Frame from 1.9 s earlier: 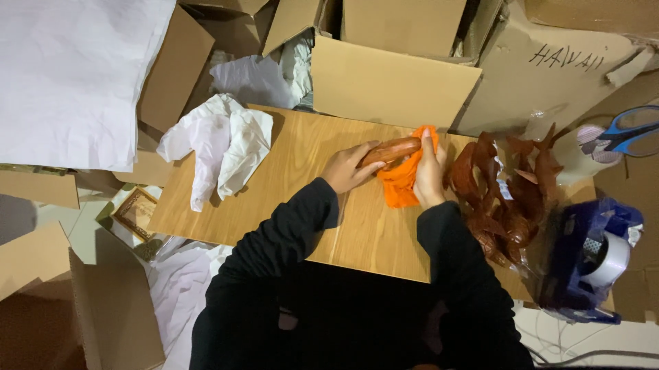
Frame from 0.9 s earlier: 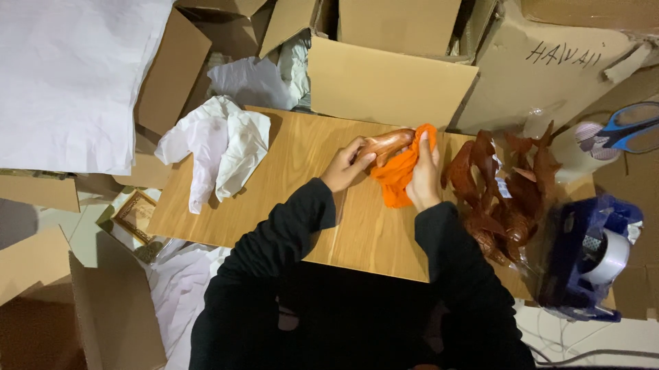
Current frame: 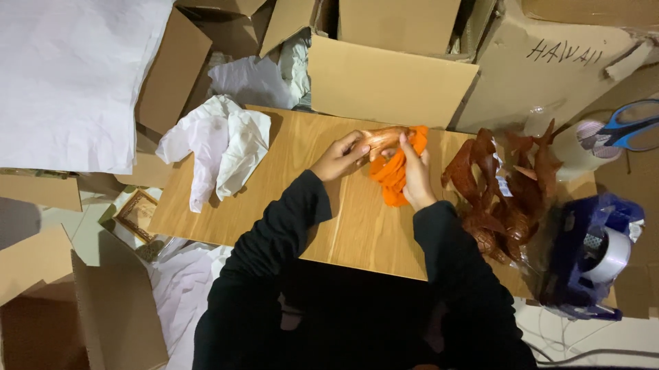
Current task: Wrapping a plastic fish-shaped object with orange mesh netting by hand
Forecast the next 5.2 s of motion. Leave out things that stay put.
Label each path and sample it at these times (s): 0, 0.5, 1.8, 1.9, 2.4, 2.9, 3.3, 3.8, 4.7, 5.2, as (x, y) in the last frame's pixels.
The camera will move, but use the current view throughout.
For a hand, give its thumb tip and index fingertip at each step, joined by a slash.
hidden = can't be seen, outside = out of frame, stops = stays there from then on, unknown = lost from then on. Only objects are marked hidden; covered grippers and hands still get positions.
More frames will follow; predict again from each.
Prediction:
brown carved fish figurine: (376, 140) (380, 142) (380, 150) (379, 151) (373, 153) (373, 156) (372, 157) (379, 158) (371, 138) (376, 157)
orange cloth: (395, 171) (394, 170) (398, 175) (401, 172) (396, 180) (392, 183) (390, 182) (390, 183) (388, 183) (390, 169)
left hand: (369, 148)/(371, 146) (363, 157)/(370, 135) (360, 158)/(369, 139) (358, 159)/(367, 145) (355, 160)/(363, 140) (362, 163)/(373, 146) (364, 165)/(371, 148) (366, 169)/(378, 151) (370, 150)/(370, 133) (370, 147)/(378, 143)
right hand: (403, 134)/(403, 138) (410, 140)/(428, 157) (428, 136)/(410, 139) (436, 134)/(414, 127) (419, 140)/(411, 154) (377, 156)/(383, 153) (380, 159)/(375, 151) (387, 149)/(392, 158) (385, 147)/(380, 155) (394, 159)/(396, 150)

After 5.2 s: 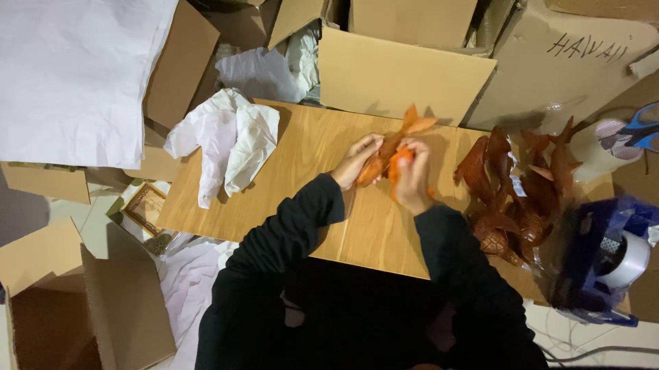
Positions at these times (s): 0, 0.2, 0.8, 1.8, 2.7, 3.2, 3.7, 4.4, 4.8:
brown carved fish figurine: (385, 154) (395, 150) (385, 164) (390, 155) (376, 167) stops
orange cloth: (399, 166) (391, 170) (397, 173) (406, 179) (402, 177) (401, 175) (405, 174) stops
left hand: (380, 144)/(387, 140) (383, 151)/(393, 142) (383, 149)/(388, 149) (372, 146)/(379, 151) (381, 144)/(386, 150) (381, 148)/(389, 155) (381, 150)/(386, 162) stops
right hand: (404, 156)/(407, 147) (376, 160)/(377, 145) (392, 149)/(388, 141) (368, 181)/(363, 156) (385, 154)/(378, 132) (390, 149)/(382, 127) (387, 151)/(379, 130) stops

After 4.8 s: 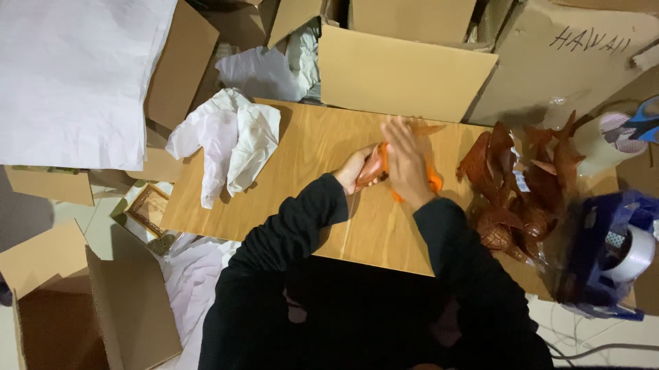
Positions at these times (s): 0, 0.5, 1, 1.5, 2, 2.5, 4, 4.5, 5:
brown carved fish figurine: (377, 162) (377, 160) (377, 151) (385, 147) (377, 150) (375, 150) (403, 160) (400, 155) (397, 154)
orange cloth: (408, 172) (414, 172) (394, 169) (392, 165) (398, 160) (399, 161) (419, 174) stops
left hand: (378, 144)/(385, 157) (375, 143)/(381, 156) (371, 142)/(378, 154) (365, 146)/(373, 154) (369, 143)/(379, 152) (368, 142)/(377, 151) (396, 161)/(397, 160) (394, 163)/(390, 157) (392, 175)/(387, 151)
right hand: (388, 147)/(379, 126) (363, 160)/(363, 134) (387, 149)/(391, 154) (367, 166)/(360, 158) (374, 154)/(363, 142) (384, 151)/(373, 137) (436, 127)/(442, 116) (427, 125)/(422, 129) (429, 123)/(423, 127)

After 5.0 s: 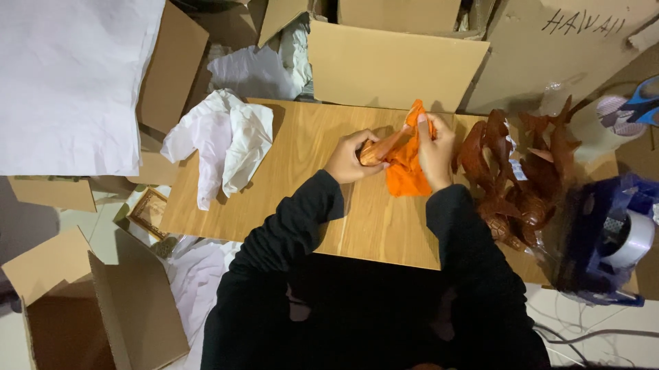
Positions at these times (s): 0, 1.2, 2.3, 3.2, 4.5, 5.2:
brown carved fish figurine: (388, 146) (378, 122) (387, 143) (386, 146) (395, 145) (390, 154)
left hand: (385, 167)/(379, 143) (375, 135)/(371, 125) (374, 139)/(383, 147) (375, 140)/(384, 148) (389, 146)/(388, 146) (386, 141)/(392, 148)
right hand: (420, 113)/(413, 118) (447, 113)/(439, 111) (426, 116)/(423, 110) (427, 114)/(413, 109) (464, 119)/(431, 126) (442, 116)/(467, 97)

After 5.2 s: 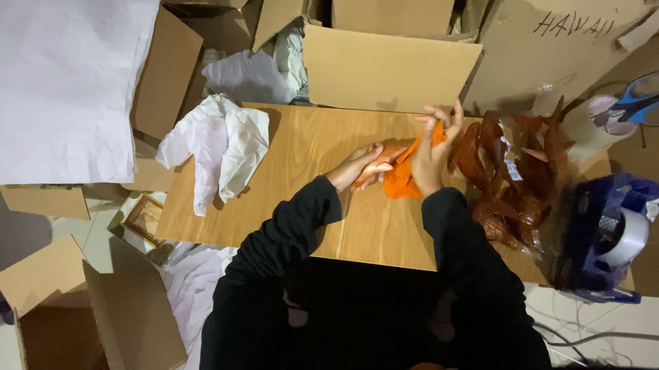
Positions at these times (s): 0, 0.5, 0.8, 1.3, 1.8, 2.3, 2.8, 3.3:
brown carved fish figurine: (385, 158) (378, 140) (371, 132) (360, 125) (366, 128) (369, 130) (366, 134) (366, 139)
orange cloth: (407, 170) (404, 173) (399, 174) (377, 164) (382, 165) (381, 173) (385, 171) (380, 179)
left hand: (381, 145)/(387, 152) (368, 138)/(376, 143) (362, 135)/(369, 136) (349, 129)/(358, 128) (357, 135)/(365, 132) (364, 136)/(366, 131) (356, 128)/(365, 132) (355, 129)/(370, 141)
right hand: (435, 121)/(460, 101) (385, 148)/(401, 115) (376, 151)/(376, 125) (367, 155)/(368, 147) (369, 153)/(370, 145) (373, 149)/(377, 142) (392, 138)/(387, 142) (377, 146)/(373, 149)

